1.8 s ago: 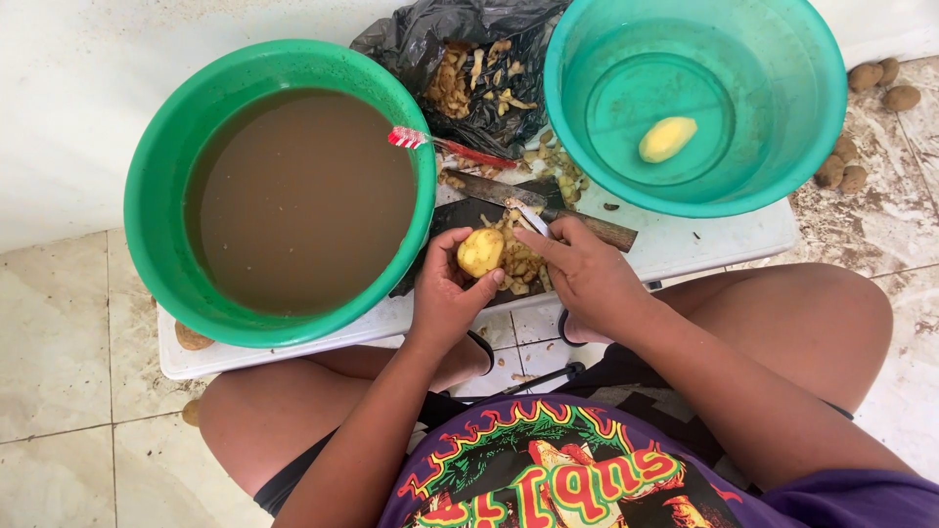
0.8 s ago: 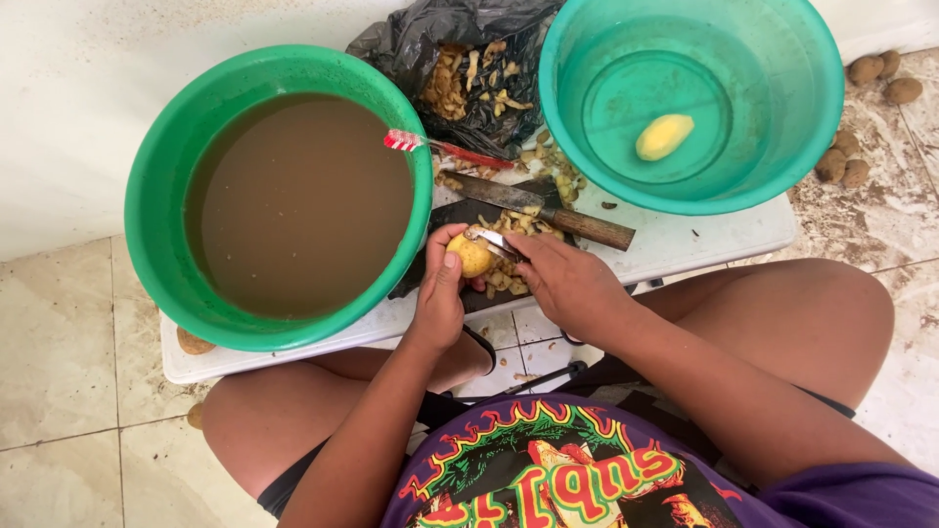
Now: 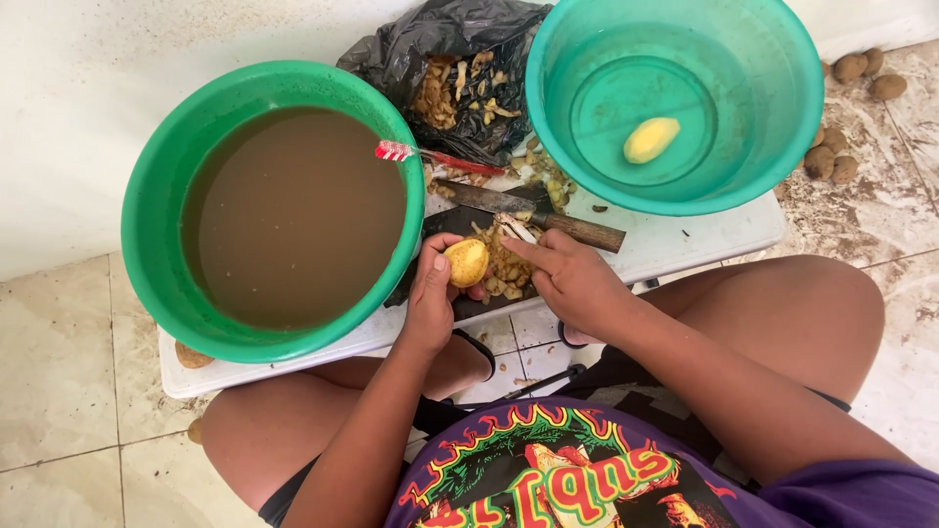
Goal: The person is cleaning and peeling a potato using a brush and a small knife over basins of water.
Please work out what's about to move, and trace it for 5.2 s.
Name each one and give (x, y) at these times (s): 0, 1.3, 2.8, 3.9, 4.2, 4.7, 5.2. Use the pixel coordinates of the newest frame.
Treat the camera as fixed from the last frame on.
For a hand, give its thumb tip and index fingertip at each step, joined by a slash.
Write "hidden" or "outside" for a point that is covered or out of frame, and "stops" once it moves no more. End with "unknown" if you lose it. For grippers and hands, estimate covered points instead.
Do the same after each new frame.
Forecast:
round yellow potato: (467, 263) (470, 249) (476, 253) (490, 254) (478, 249) (461, 255) (460, 254)
metal peeler with orange handle: (524, 236) (491, 264) (514, 218) (545, 207) (524, 231) (509, 246) (491, 267)
left hand: (439, 257)/(461, 242) (495, 267)/(469, 229) (498, 270)/(468, 234) (494, 280)/(484, 218) (479, 260)/(456, 214) (454, 250)/(459, 229) (438, 244)/(459, 236)
right hand: (540, 265)/(509, 238) (505, 282)/(496, 249) (529, 253)/(517, 223) (549, 223)/(535, 188) (526, 247)/(522, 215) (526, 259)/(520, 234) (509, 278)/(506, 259)

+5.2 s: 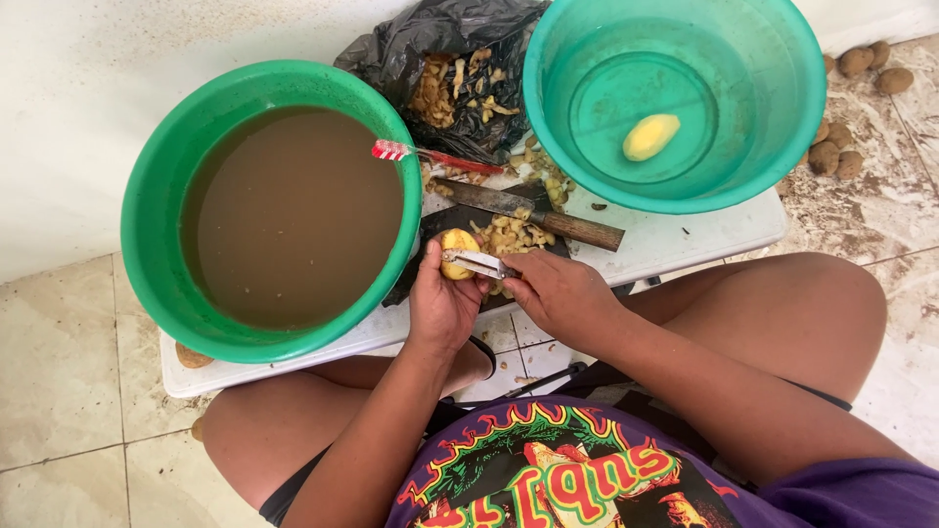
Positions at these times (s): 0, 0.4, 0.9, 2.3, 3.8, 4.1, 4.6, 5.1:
round yellow potato: (458, 254) (459, 255) (474, 274) (472, 268) (487, 263) (496, 265) (491, 263) (465, 256)
metal peeler with orange handle: (489, 267) (478, 263) (492, 238) (507, 225) (521, 208) (522, 215) (524, 216) (506, 249)
left hand: (435, 244)/(457, 235) (439, 243)/(456, 238) (457, 260)/(471, 247) (453, 249)/(472, 238) (495, 288)/(467, 216) (502, 297)/(454, 207) (500, 292)/(464, 211) (448, 253)/(464, 228)
right hand: (506, 278)/(504, 259) (498, 275)/(496, 256) (511, 253)/(505, 240) (525, 252)/(494, 233) (542, 236)/(516, 215) (535, 246)/(500, 233) (541, 250)/(508, 228) (518, 262)/(509, 235)

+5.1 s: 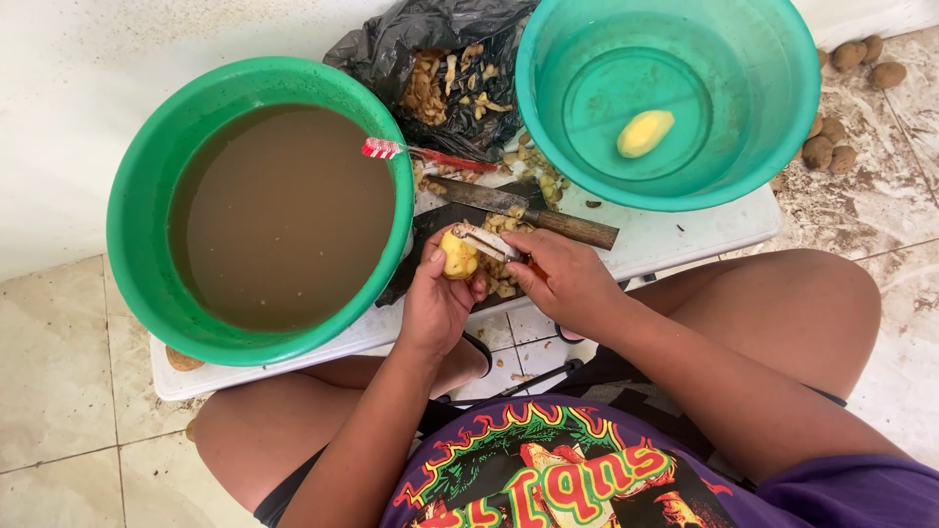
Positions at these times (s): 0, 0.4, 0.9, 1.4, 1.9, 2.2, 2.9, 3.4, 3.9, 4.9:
round yellow potato: (458, 255) (491, 255) (472, 269) (461, 265) (463, 270) (470, 273) (458, 263) (467, 267) (464, 259) (454, 274)
metal peeler with orange handle: (499, 248) (512, 229) (498, 262) (482, 266) (480, 253) (512, 221) (480, 267) (509, 224) (503, 240) (470, 261)
left hand: (441, 253)/(457, 227) (513, 283)/(470, 249) (502, 281)/(468, 238) (492, 276)/(460, 241) (499, 274)/(458, 249) (500, 281)/(466, 251) (473, 278)/(451, 240) (486, 288)/(455, 249) (468, 274)/(459, 234) (439, 266)/(449, 243)
right hand: (511, 261)/(502, 234) (524, 249)/(519, 220) (502, 278)/(503, 251) (495, 282)/(494, 263) (495, 270)/(491, 256) (523, 240)/(519, 212) (498, 278)/(486, 255) (527, 252)/(497, 232) (517, 257)/(511, 218) (482, 281)/(480, 250)

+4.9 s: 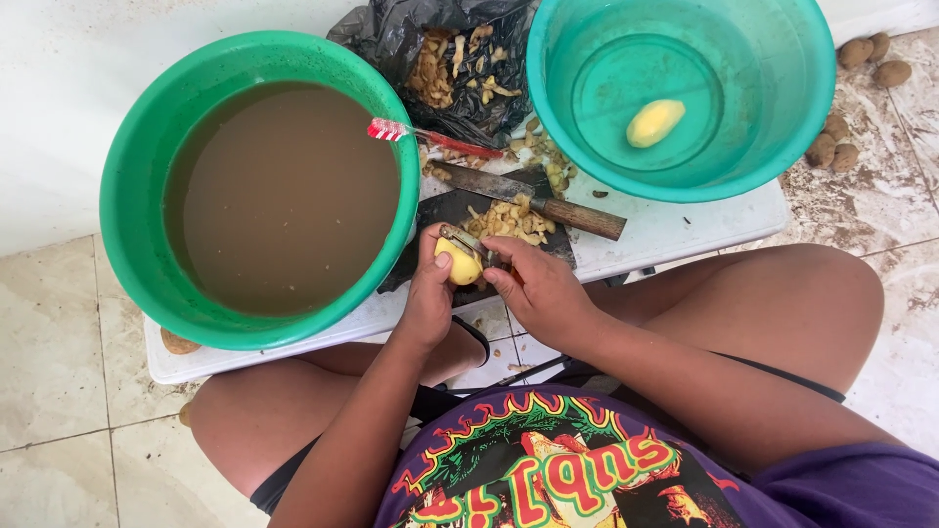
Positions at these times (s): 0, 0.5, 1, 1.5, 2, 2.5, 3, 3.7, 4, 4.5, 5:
round yellow potato: (458, 261) (457, 275) (450, 253) (446, 252) (453, 257) (465, 266) (454, 255) (471, 257) (472, 255) (457, 244) (477, 257)
metal peeler with orange handle: (475, 248) (471, 254) (507, 210) (479, 260) (478, 258) (492, 222) (484, 253) (488, 239) (492, 225) (484, 255) (498, 222)
left hand: (443, 252)/(453, 229) (441, 265)/(459, 240) (430, 246)/(451, 228) (415, 228)/(449, 229) (424, 230)/(457, 235) (443, 242)/(470, 243) (429, 228)/(458, 229) (442, 235)/(469, 234) (444, 233)/(468, 229) (425, 224)/(457, 216) (447, 237)/(477, 232)
right hand: (488, 268)/(486, 237) (484, 271)/(478, 242) (527, 235)/(502, 219) (494, 275)/(488, 251) (492, 275)/(487, 253) (513, 246)/(491, 237) (499, 270)/(495, 247) (501, 258)/(500, 237) (517, 246)/(494, 234) (505, 270)/(498, 250) (523, 248)/(494, 231)

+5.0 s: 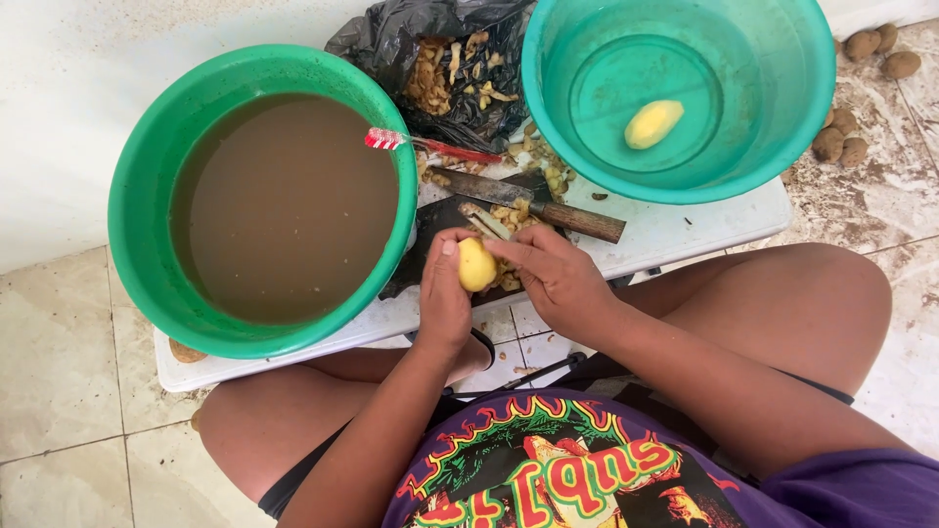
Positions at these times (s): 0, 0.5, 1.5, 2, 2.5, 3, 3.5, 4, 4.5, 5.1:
metal peeler with orange handle: (494, 229) (513, 217) (487, 257) (486, 242) (503, 234) (486, 250) (508, 232) (504, 229) (494, 245) (484, 240)
left hand: (445, 244)/(476, 239) (433, 236)/(458, 227) (419, 242)/(442, 236) (451, 249)/(470, 255) (434, 241)/(469, 240) (435, 240)/(466, 247) (434, 243)/(470, 240) (486, 264)/(466, 250) (449, 240)/(464, 218) (451, 242)/(467, 224)
right hand: (520, 254)/(491, 238) (535, 242)/(513, 235) (502, 274)/(504, 257) (505, 259)/(507, 246) (518, 250)/(519, 222) (503, 267)/(502, 248) (526, 250)/(521, 217) (527, 251)/(523, 220) (504, 262)/(502, 235) (503, 260)/(500, 241)

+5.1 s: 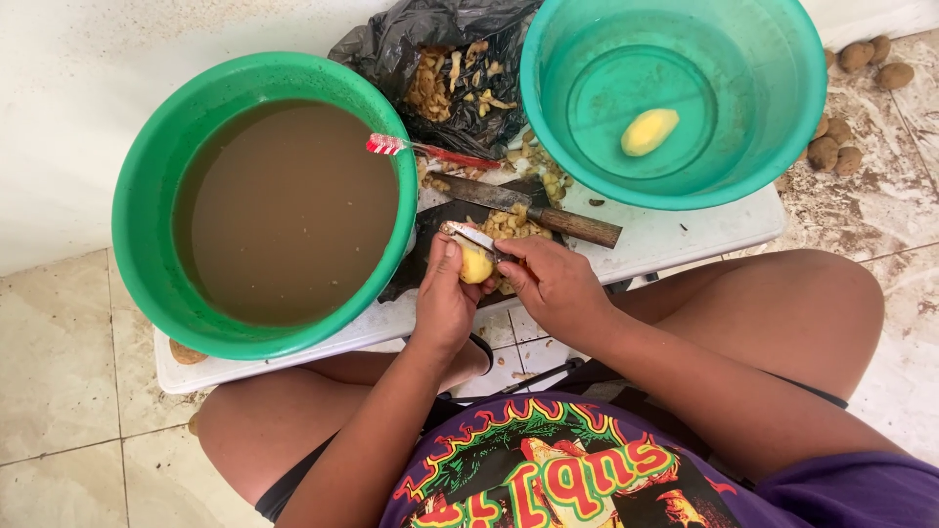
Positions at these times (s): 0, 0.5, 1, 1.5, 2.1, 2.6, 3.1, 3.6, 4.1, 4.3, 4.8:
round yellow potato: (472, 261) (482, 267) (462, 253) (457, 250) (455, 250) (465, 257) (466, 258) (466, 268) (459, 255) (451, 249) (467, 254)
metal peeler with orange handle: (483, 243) (492, 226) (508, 215) (504, 214) (488, 236) (481, 253) (487, 255) (482, 255) (503, 211) (500, 222) (486, 236)
left hand: (450, 245)/(467, 228) (461, 256)/(474, 236) (442, 248)/(453, 221) (440, 245)/(449, 219) (432, 242)/(446, 228) (440, 244)/(450, 232) (444, 247)/(457, 226) (447, 255)/(459, 234) (436, 251)/(450, 233) (428, 238)/(447, 221) (437, 240)/(454, 224)
right hand: (501, 263)/(498, 245) (511, 242)/(508, 223) (531, 241)/(498, 227) (531, 246)/(501, 221) (512, 259)/(502, 220) (498, 268)/(492, 243) (502, 275)/(499, 252) (501, 274)/(493, 251) (526, 239)/(500, 228) (518, 246)/(515, 212) (505, 259)/(501, 234)

